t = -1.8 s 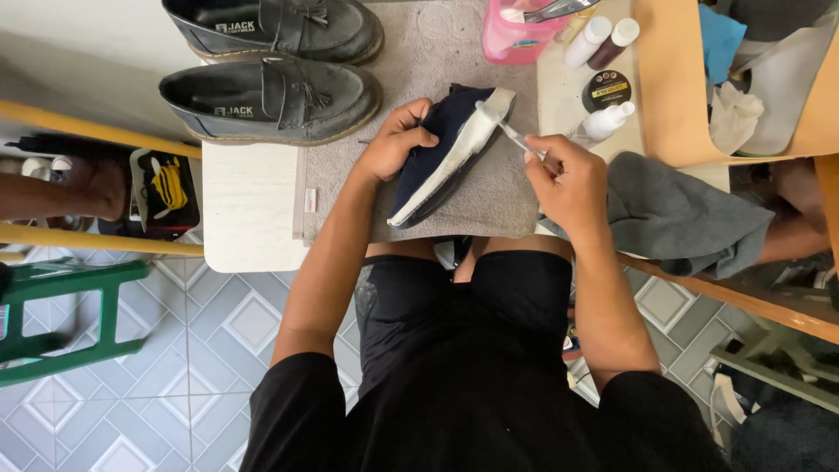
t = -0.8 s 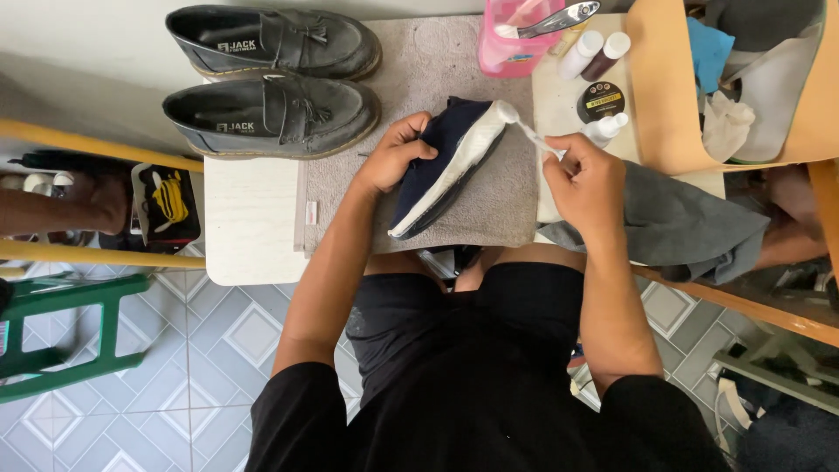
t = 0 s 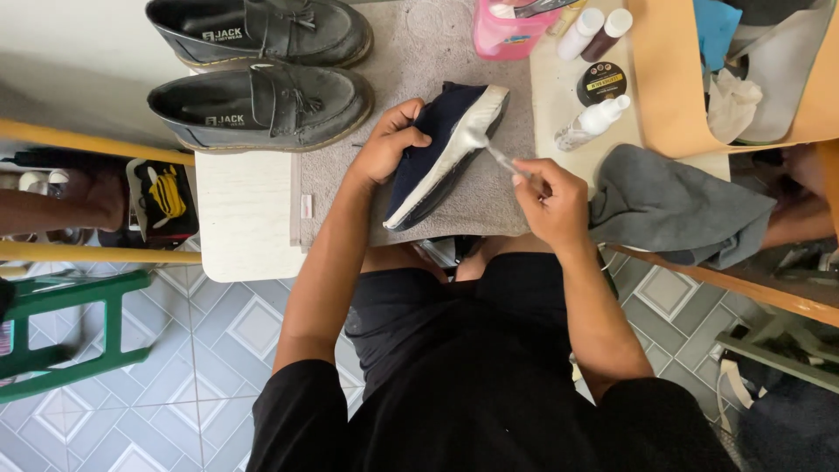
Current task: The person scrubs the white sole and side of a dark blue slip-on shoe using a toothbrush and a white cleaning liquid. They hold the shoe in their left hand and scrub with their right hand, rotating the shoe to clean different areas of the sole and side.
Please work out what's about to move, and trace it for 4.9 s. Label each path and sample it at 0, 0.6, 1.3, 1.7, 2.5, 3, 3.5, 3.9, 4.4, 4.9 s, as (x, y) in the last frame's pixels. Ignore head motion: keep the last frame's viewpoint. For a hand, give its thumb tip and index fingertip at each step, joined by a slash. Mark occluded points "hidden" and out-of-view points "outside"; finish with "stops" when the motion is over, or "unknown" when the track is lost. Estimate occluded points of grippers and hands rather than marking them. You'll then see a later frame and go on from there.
clear-handled toothbrush: (505, 160) (483, 184) (494, 167) (501, 150) (512, 135) (502, 149) (502, 151) (501, 151) (502, 136) (516, 129)
right hand: (520, 177)/(513, 164) (495, 200)/(491, 186) (516, 180)/(507, 165) (525, 165)/(514, 151) (532, 154)/(522, 138) (527, 166)/(512, 148) (527, 164)/(514, 150) (524, 164)/(514, 152) (519, 154)/(511, 141) (533, 148)/(527, 137)

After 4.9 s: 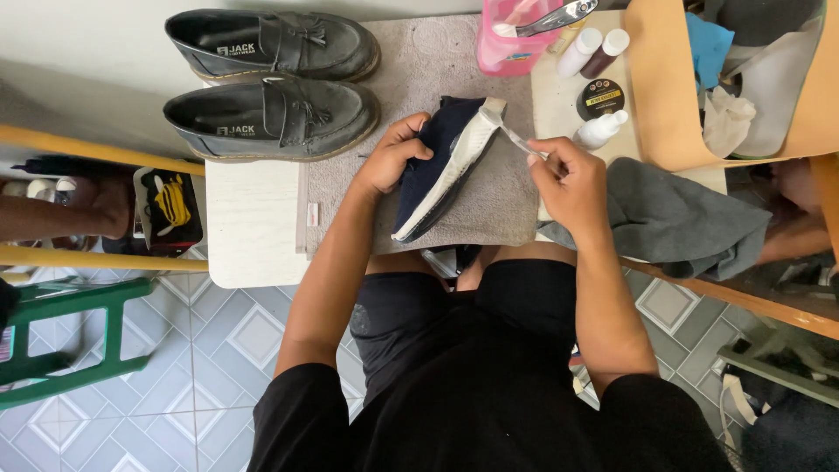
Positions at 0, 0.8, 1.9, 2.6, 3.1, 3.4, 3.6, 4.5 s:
clear-handled toothbrush: (518, 140) (488, 185) (507, 157) (521, 140) (502, 173) (499, 166) (490, 182) (501, 177)
right hand: (535, 159)/(529, 149) (511, 199)/(502, 187) (529, 172)/(521, 159) (542, 159)/(535, 147) (524, 185)/(515, 173) (519, 182)/(511, 170) (512, 197)/(505, 184) (517, 194)/(511, 178)

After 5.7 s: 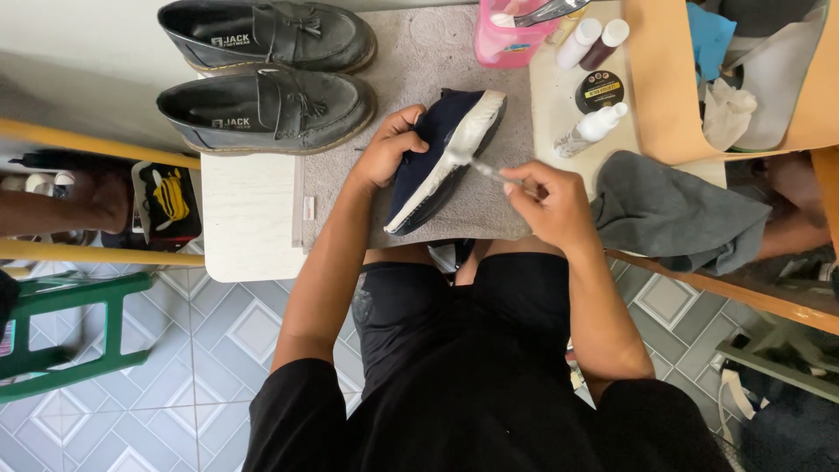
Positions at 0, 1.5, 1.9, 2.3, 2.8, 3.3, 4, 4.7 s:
clear-handled toothbrush: (489, 172) (503, 160) (507, 149) (507, 154) (507, 147) (502, 159) (458, 211) (429, 244)
right hand: (514, 188)/(503, 174) (525, 174)/(515, 160) (530, 166)/(524, 153) (529, 169)/(522, 156) (526, 167)/(518, 152) (519, 178)/(512, 163) (478, 231)/(472, 217) (446, 255)/(438, 246)

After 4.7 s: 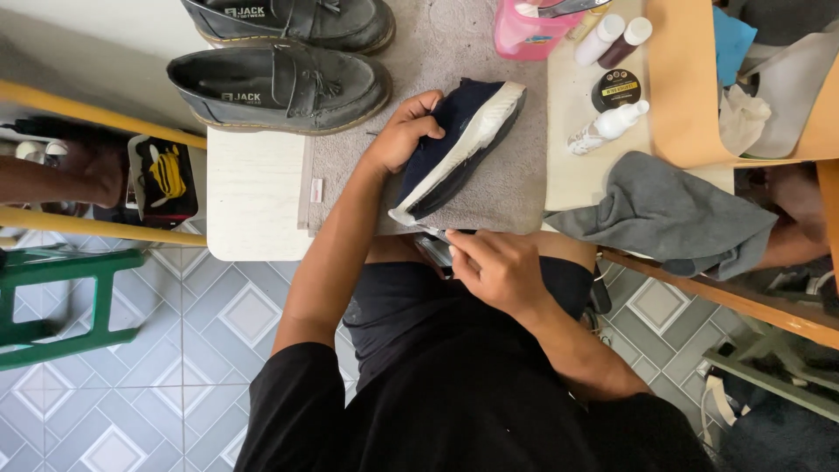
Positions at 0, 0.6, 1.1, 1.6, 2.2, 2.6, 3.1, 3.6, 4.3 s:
clear-handled toothbrush: (438, 232) (483, 189) (499, 179) (514, 168) (511, 180) (547, 150) (524, 181) (501, 212) (509, 196)
left hand: (444, 133)/(437, 125) (442, 134)/(436, 125) (440, 134)/(435, 124) (439, 143)/(438, 129) (439, 151)/(443, 134) (441, 155)/(445, 138) (439, 159)/(437, 143) (435, 157)/(434, 142) (430, 157)/(431, 138)
right hand: (454, 244)/(447, 235) (498, 211)/(495, 201) (513, 196)/(507, 186) (531, 190)/(525, 175) (532, 193)/(523, 182) (561, 168)/(555, 151) (544, 197)/(534, 185) (519, 221)/(513, 209) (527, 209)/(521, 197)

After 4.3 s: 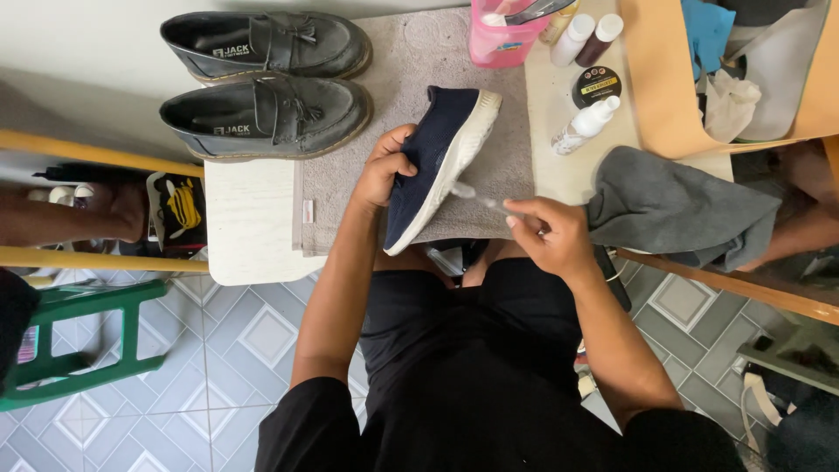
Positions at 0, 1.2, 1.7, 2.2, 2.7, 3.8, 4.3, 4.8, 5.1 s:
dark blue slip-on shoe with white sole: (439, 161) (431, 193) (434, 214) (432, 226) (421, 230) (422, 229) (425, 228) (424, 226) (421, 223)
clear-handled toothbrush: (493, 205) (526, 191) (518, 229) (545, 211) (538, 221) (519, 230) (532, 208) (523, 235) (536, 200)
left hand: (415, 172)/(414, 154) (403, 203)/(390, 189) (404, 228)/(389, 212) (399, 243)/(387, 226) (378, 252)/(365, 233) (383, 251)/(368, 233) stops
right hand: (512, 216)/(505, 204) (544, 211)/(536, 197) (540, 238)/(533, 224) (562, 225)/(558, 214) (556, 233)/(553, 221) (540, 235)/(533, 220) (551, 222)/(543, 209) (546, 240)/(542, 230) (555, 215)/(548, 200)

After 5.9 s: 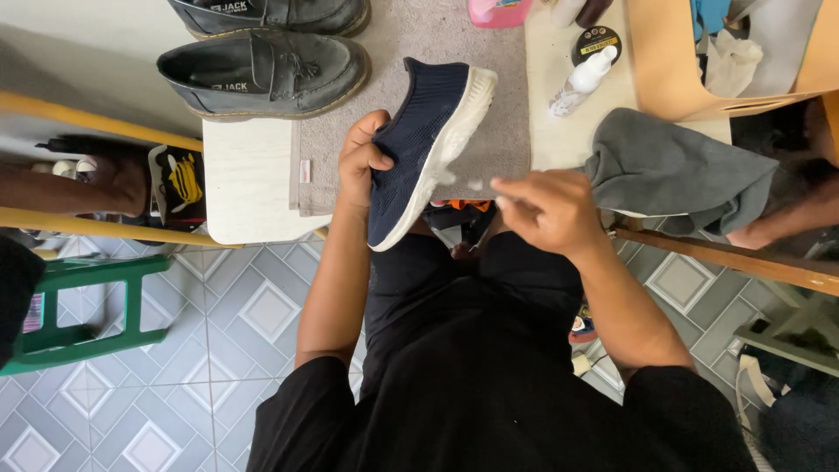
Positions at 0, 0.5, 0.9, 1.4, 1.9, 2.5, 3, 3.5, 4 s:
dark blue slip-on shoe with white sole: (423, 147) (424, 157) (422, 165) (427, 165) (426, 191) (420, 157) (424, 151) (425, 140) (426, 127)
clear-handled toothbrush: (480, 185) (499, 157) (489, 170) (521, 145) (529, 146) (488, 174) (465, 222) (460, 229) (455, 243)
left hand: (385, 163)/(374, 147) (385, 167)/(375, 152) (388, 176)/(373, 162) (392, 176)/(379, 162) (392, 202)/(377, 185) (384, 171)/(373, 157) (388, 163)/(386, 147) (394, 151)/(396, 120) (393, 138)/(390, 118)
right hand: (503, 196)/(494, 183) (520, 173)/(513, 158) (515, 179)/(506, 164) (544, 159)/(536, 142) (555, 159)/(546, 146) (504, 187)/(496, 173) (484, 226)/(475, 213) (478, 231)/(470, 222) (478, 242)/(472, 238)

